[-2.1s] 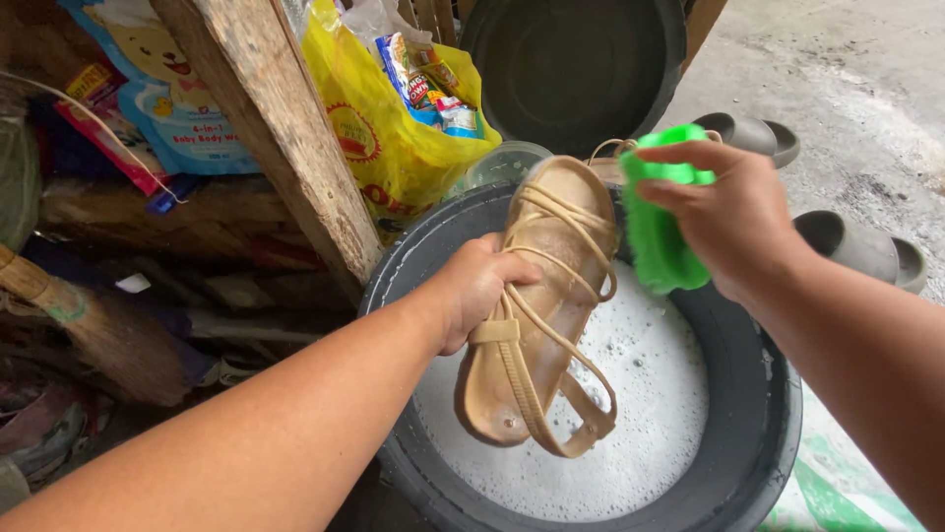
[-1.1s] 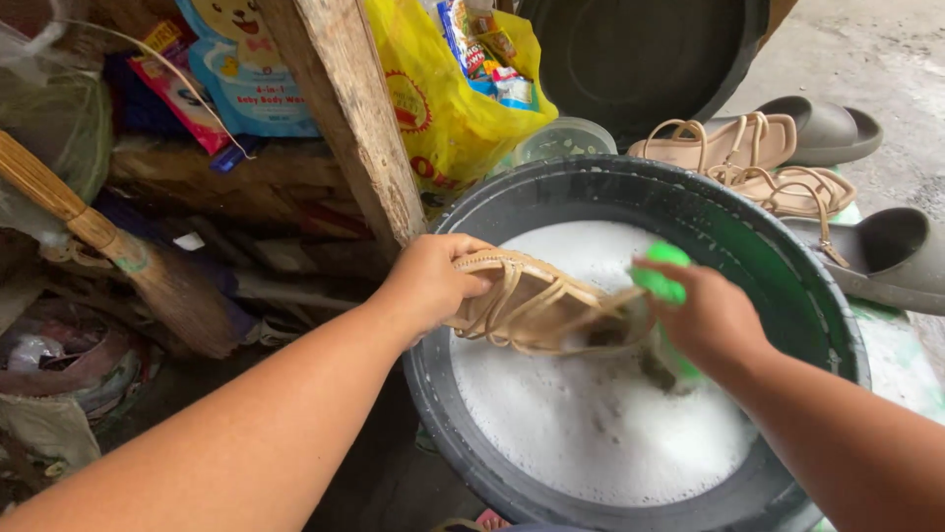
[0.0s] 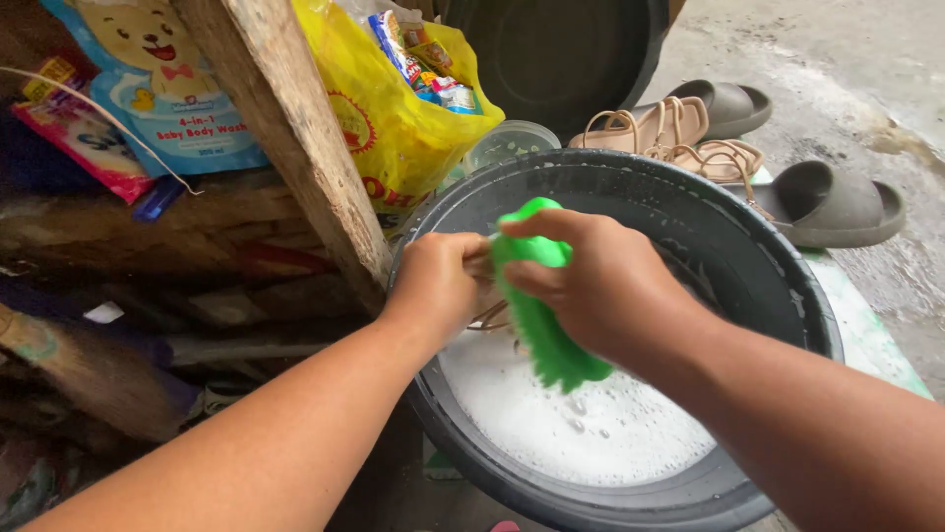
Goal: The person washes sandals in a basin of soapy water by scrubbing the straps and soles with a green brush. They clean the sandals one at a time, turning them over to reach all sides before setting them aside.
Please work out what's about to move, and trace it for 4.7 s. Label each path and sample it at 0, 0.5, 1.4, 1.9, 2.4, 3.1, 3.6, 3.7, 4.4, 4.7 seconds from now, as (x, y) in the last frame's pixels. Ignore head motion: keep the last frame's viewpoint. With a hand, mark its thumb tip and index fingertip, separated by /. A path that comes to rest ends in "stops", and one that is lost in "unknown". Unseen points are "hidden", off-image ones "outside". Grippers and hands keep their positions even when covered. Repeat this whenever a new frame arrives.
tan strappy sandal: (486, 288) (494, 291) (535, 284) (580, 271) (616, 291) (592, 263) (570, 274) (567, 265) (565, 256) (568, 267)
green scrub brush: (546, 299) (552, 307) (591, 238) (668, 164) (635, 192) (713, 207) (661, 243) (636, 272) (663, 213) (610, 169)
left hand: (482, 273)/(500, 253) (484, 269)/(509, 251) (493, 239)/(509, 221) (597, 230)/(600, 216) (637, 247)/(644, 223) (611, 236)/(616, 215) (569, 212)/(539, 211) (573, 204)/(571, 224) (573, 226)/(570, 204) (577, 232)/(572, 208)
right hand: (514, 274)/(525, 237) (521, 279)/(535, 244) (545, 309)/(561, 252) (629, 189)/(671, 145) (648, 231)/(647, 187) (698, 221)/(684, 192) (661, 192)/(638, 240) (637, 230)/(614, 264) (629, 191)/(645, 187) (590, 148)/(599, 157)

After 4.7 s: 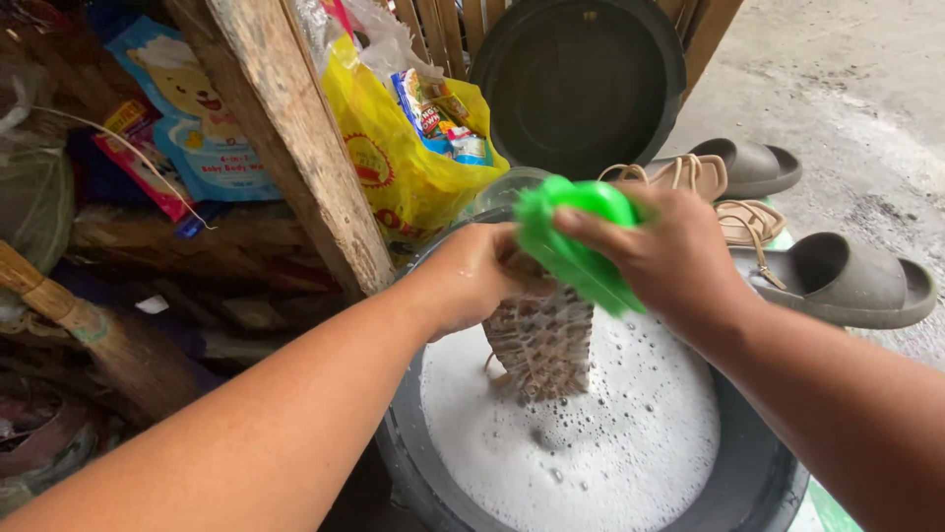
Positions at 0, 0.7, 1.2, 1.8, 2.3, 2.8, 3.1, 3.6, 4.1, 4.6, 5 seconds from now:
tan strappy sandal: (539, 325) (535, 334) (455, 354) (498, 333) (571, 342) (563, 362) (516, 360) (587, 359) (467, 356) (477, 357) (506, 340)
green scrub brush: (576, 241) (547, 255) (485, 327) (597, 380) (769, 352) (798, 324) (556, 309) (490, 370) (502, 368) (525, 363) (547, 297)
left hand: (549, 293)/(550, 268) (491, 246)/(511, 260) (424, 279)/(463, 284) (454, 266)/(467, 276) (525, 301)/(521, 300) (495, 338)/(490, 339) (453, 329)/(480, 332) (449, 323)/(474, 329) (444, 320)/(474, 327) (439, 321)/(467, 331) (481, 316)/(478, 288)
right hand: (552, 224)/(572, 226) (531, 259)/(556, 263) (465, 316)/(512, 305) (559, 353)/(601, 346) (782, 322)/(767, 317) (794, 313)/(812, 269) (557, 326)/(547, 258) (494, 367)/(494, 333) (499, 369)/(498, 332) (500, 366)/(505, 331) (532, 289)/(539, 253)

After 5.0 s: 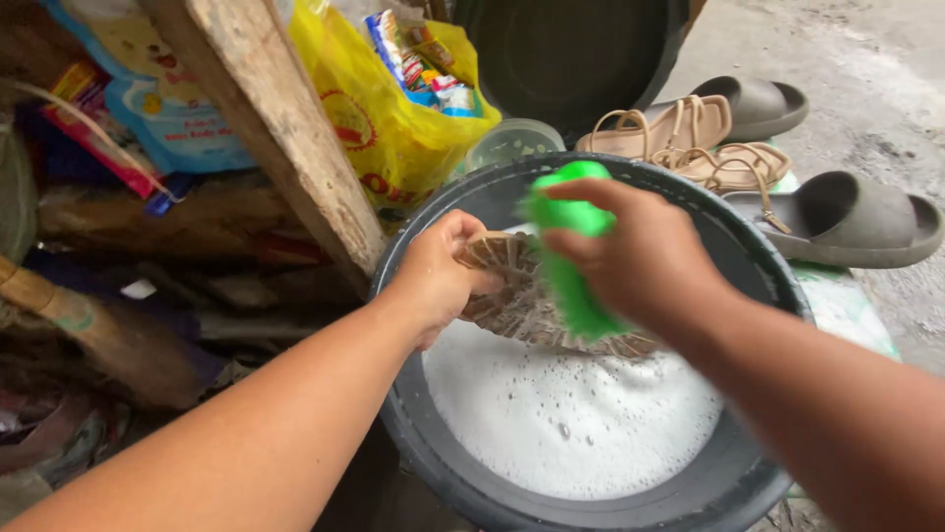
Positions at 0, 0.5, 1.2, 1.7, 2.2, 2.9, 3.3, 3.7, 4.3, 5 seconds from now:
tan strappy sandal: (529, 300) (485, 290) (548, 294) (594, 310) (608, 213) (545, 210) (544, 213) (535, 247) (522, 248) (585, 213)
green scrub brush: (573, 251) (526, 287) (652, 308) (642, 229) (667, 277) (559, 264) (560, 279) (571, 254) (608, 241) (650, 255)
left hand: (500, 276)/(495, 245) (501, 278)/(508, 254) (510, 301)/(508, 265) (584, 228)/(592, 233) (557, 287)/(511, 219) (487, 214)/(489, 233) (487, 208)/(495, 223) (498, 202)/(503, 230) (478, 208)/(487, 242) (513, 165)/(511, 209)
right hand: (557, 242)/(561, 202) (520, 281)/(523, 243) (615, 283)/(615, 253) (599, 283)/(602, 228) (676, 165)/(652, 196) (532, 262)/(518, 221) (520, 292)/(513, 257) (535, 281)/(525, 246) (581, 244)/(566, 217) (636, 187)/(622, 203)

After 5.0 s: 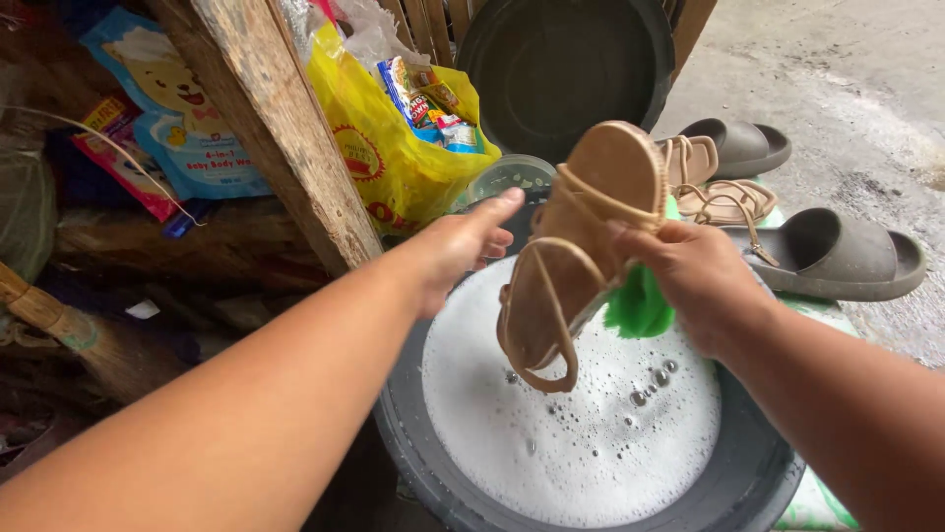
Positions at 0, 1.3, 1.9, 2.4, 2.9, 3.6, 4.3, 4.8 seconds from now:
tan strappy sandal: (580, 248) (527, 253) (529, 298) (514, 263) (556, 280) (497, 305) (512, 317) (489, 297)
green scrub brush: (642, 288) (553, 309) (604, 275) (562, 332) (671, 297) (646, 254) (611, 217) (622, 276)
left hand: (514, 203)/(510, 243) (503, 299)/(512, 283) (505, 321)/(515, 289) (484, 301)/(491, 271) (500, 326)/(518, 287) (520, 262)/(512, 265) (526, 257)/(532, 257) (495, 239)/(499, 238)
right hand: (628, 225)/(615, 239) (552, 306)/(546, 276) (569, 287)/(569, 253) (558, 334)/(540, 300) (636, 218)/(637, 240) (615, 213)/(601, 225) (583, 235)/(576, 210) (596, 261)/(594, 241)

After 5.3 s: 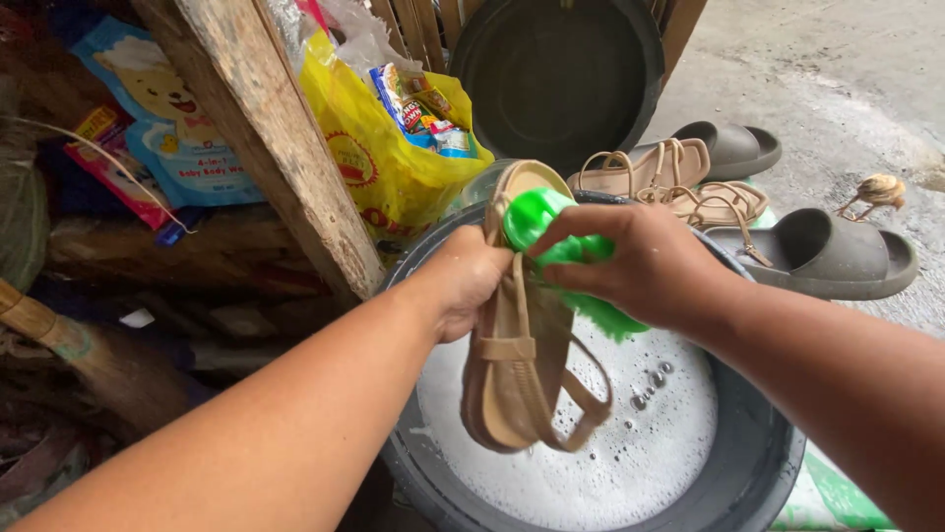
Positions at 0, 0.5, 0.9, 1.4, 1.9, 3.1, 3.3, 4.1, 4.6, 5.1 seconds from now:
tan strappy sandal: (520, 310) (505, 281) (509, 274) (525, 298) (517, 303) (488, 287) (481, 304) (490, 315) (477, 301) (495, 321)
green scrub brush: (571, 262) (619, 269) (622, 262) (576, 248) (580, 262) (618, 270) (623, 272) (572, 290) (598, 273) (559, 255)
left hand: (525, 241)/(537, 241) (500, 242)/(517, 226) (501, 234)/(521, 211) (517, 231)/(537, 217) (512, 245)/(532, 223) (473, 215)/(475, 228) (479, 210)/(488, 226) (503, 246)/(503, 233) (484, 245)/(503, 223) (498, 257)/(509, 225)
right hand: (553, 275)/(545, 249) (576, 281)/(570, 261) (582, 269)/(577, 250) (559, 271)/(554, 250) (560, 278)/(551, 260) (592, 251)/(579, 234) (595, 249)/(584, 231) (560, 294)/(553, 270) (567, 296)/(556, 272) (558, 297)/(546, 273)

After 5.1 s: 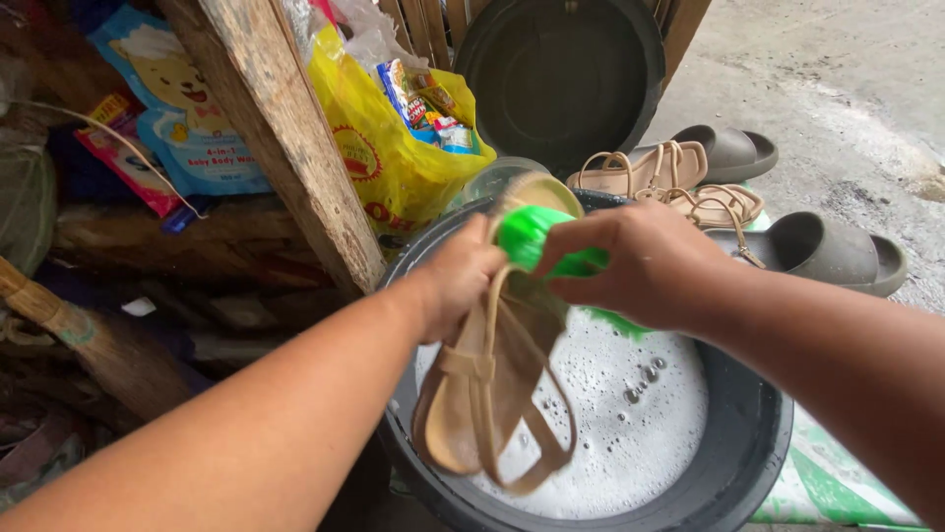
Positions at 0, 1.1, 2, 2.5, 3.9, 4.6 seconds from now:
tan strappy sandal: (498, 325) (484, 321) (513, 319) (544, 291) (489, 327) (528, 334)
green scrub brush: (561, 260) (575, 246) (651, 234) (676, 252) (622, 281) (685, 346)
left hand: (501, 262)/(511, 231) (501, 245)/(517, 232) (529, 270)/(541, 258) (536, 261)/(512, 273) (505, 287)/(481, 308) (470, 321)/(475, 285)
right hand: (561, 301)/(548, 277) (551, 292)/(540, 281) (613, 232)/(611, 221) (632, 206)/(630, 222) (569, 272)/(562, 255) (646, 369)/(641, 318)

